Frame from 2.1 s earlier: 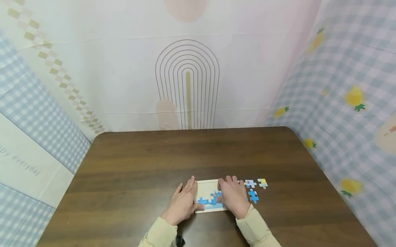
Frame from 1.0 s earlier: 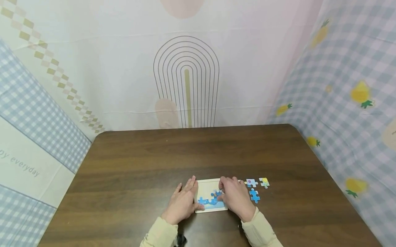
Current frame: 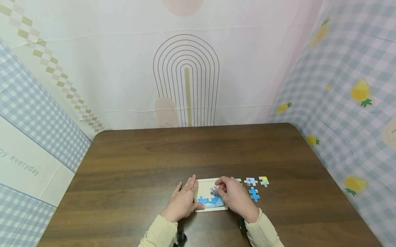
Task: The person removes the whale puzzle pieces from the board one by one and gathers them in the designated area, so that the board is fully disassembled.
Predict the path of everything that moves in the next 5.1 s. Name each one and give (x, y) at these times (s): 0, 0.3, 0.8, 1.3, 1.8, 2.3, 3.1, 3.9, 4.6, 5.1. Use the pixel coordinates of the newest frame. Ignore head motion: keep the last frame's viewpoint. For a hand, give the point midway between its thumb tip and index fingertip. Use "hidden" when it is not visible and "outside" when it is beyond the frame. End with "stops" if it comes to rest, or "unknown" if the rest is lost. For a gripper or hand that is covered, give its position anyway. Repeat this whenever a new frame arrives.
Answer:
light blue and white edge puzzle piece: (216, 191) (222, 189) (252, 182) (266, 185) (267, 192) stops
right hand: (217, 189) (226, 186) (256, 181) (272, 182) (272, 189) (271, 191) (271, 192) (270, 191) (264, 184) (222, 190)

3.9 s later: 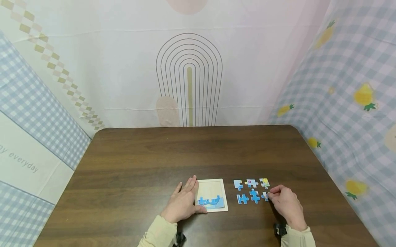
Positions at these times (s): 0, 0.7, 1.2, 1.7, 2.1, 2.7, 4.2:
right hand: (271, 193) (265, 186) (222, 191) (202, 198) (201, 201) stops

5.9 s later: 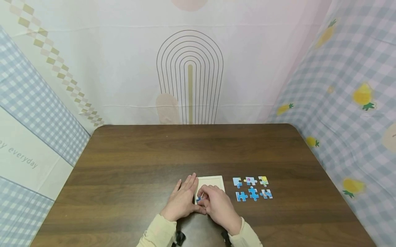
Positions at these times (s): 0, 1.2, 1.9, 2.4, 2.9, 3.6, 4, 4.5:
blue corner puzzle piece with a tab: (200, 199) (244, 205) (243, 208) stops
right hand: (201, 199) (245, 200) (243, 203) (242, 204) (242, 204) (243, 205) (244, 206) (243, 201)

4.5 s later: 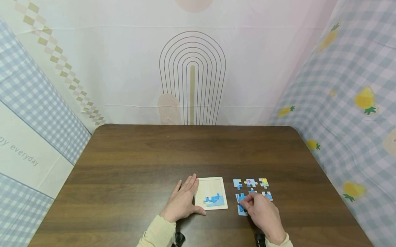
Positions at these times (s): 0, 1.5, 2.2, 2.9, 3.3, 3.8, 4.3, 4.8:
right hand: (243, 203) (205, 198) (204, 199) (208, 200) (209, 200) stops

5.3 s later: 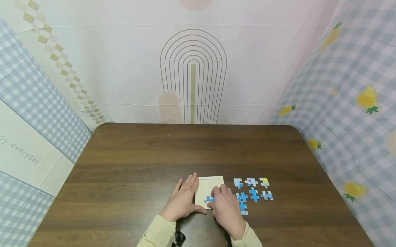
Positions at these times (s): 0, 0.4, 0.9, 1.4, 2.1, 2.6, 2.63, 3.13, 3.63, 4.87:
blue whale-belly edge puzzle piece: (210, 200) (210, 200) (210, 200) (210, 200) (210, 199) (243, 197) (245, 198) (257, 206) (257, 209) (257, 209)
right hand: (211, 200) (211, 200) (211, 200) (210, 199) (211, 198) (245, 193) (247, 194) (259, 202) (263, 205) (260, 208)

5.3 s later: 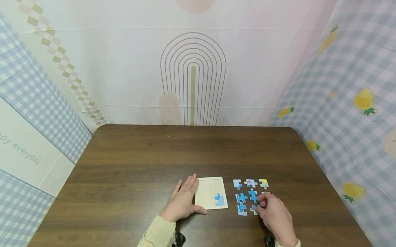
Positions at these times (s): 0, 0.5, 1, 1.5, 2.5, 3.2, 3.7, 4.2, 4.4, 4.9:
light blue corner puzzle piece: (220, 200) (220, 200) (220, 200) (219, 199) (220, 199) (218, 200) (229, 201) (265, 204) (270, 207) (271, 211)
right hand: (258, 205) (243, 194) (220, 195) (217, 198) (219, 199) (217, 198) (228, 197) (264, 198) (269, 201) (273, 206)

